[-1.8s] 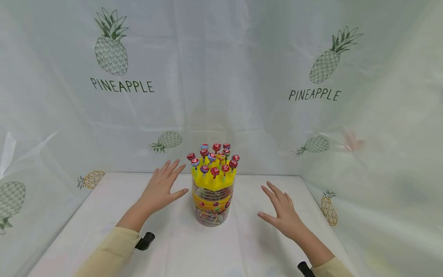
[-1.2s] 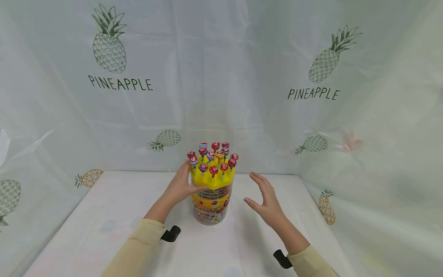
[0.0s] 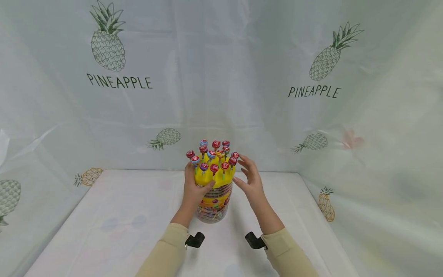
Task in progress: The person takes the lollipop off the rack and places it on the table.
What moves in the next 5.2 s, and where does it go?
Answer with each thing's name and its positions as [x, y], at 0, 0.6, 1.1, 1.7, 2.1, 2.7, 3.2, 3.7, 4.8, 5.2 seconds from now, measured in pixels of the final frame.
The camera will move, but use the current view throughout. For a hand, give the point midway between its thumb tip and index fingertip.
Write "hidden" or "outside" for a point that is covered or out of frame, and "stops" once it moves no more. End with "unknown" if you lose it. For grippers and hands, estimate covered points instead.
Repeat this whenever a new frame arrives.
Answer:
blue-wrapped lollipop with yellow stick: [235, 155] [235, 156] [241, 151] [251, 163] [246, 181] [244, 200] [240, 202] stops
right hand: [238, 167] [232, 164] [242, 158] [252, 169] [247, 186] [244, 203] [241, 205] [239, 208] [237, 209] [242, 192]

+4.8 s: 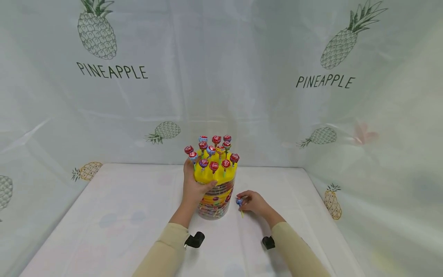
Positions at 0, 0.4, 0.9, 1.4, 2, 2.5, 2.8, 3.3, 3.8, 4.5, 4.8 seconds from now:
dark red lollipop with yellow stick: [235, 158] [235, 158] [235, 158] [234, 160] [234, 158] [240, 154] [242, 163] [245, 184] [246, 196] [247, 201] [246, 201]
right hand: [239, 206] [244, 190] [243, 171] [235, 171] [235, 165] [240, 160] [243, 168] [246, 188] [247, 200] [247, 205] [247, 205]

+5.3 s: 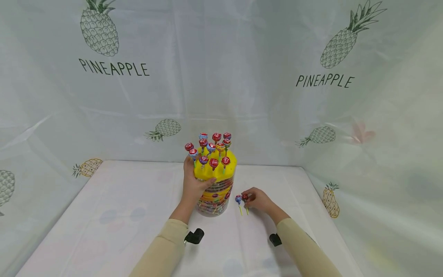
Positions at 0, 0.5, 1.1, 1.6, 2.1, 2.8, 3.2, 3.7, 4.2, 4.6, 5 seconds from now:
purple lollipop with green stick: [227, 136] [227, 136] [227, 136] [227, 136] [226, 137] [225, 138] [236, 134] [243, 155] [247, 180] [250, 192] [252, 197]
right hand: [245, 203] [247, 196] [244, 166] [234, 151] [228, 146] [226, 145] [236, 139] [244, 159] [247, 183] [251, 196] [253, 200]

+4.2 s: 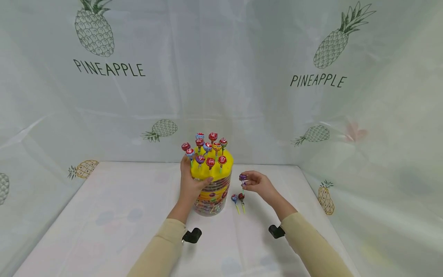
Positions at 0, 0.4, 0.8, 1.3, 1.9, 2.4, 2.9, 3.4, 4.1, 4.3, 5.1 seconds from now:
purple lollipop with green stick: [243, 178] [246, 191] [249, 196] stops
orange and red lollipop with green stick: [222, 160] [222, 160] [222, 160] [222, 160] [222, 160] [222, 160] [222, 160] [222, 160] [222, 161] [222, 161] [235, 161]
right hand: [243, 182] [247, 195] [250, 199] [249, 201] [248, 201] [249, 201] [251, 182] [240, 165] [221, 167] [220, 166] [235, 162]

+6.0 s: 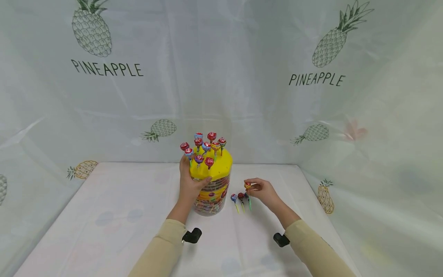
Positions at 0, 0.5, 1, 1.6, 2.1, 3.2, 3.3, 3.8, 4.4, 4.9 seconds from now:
orange and red lollipop with green stick: [248, 186] [254, 194] [256, 195] [254, 195] stops
green lollipop with red stick: [222, 142] [222, 142] [222, 142] [222, 142] [222, 142] [222, 142] [222, 142] [221, 143] [222, 139] [235, 146]
right hand: [248, 190] [253, 195] [256, 198] [255, 198] [256, 187] [225, 155] [224, 155] [222, 150] [223, 144] [236, 148]

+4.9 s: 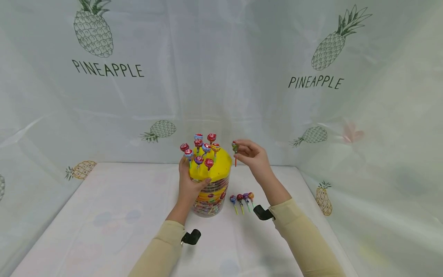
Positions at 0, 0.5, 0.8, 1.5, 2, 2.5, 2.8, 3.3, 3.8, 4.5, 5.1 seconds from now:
green lollipop with red stick: [235, 147] [247, 166] [251, 177] [257, 193] stops
bright red lollipop: [208, 163] [208, 163] [208, 163] [208, 163] [208, 163] [208, 163] [208, 163] [208, 163] [208, 163] [216, 167] [233, 167]
right hand: [236, 149] [248, 167] [253, 180] [260, 195] [259, 199] [259, 199] [262, 194] [253, 175] [234, 166] [217, 168] [234, 168]

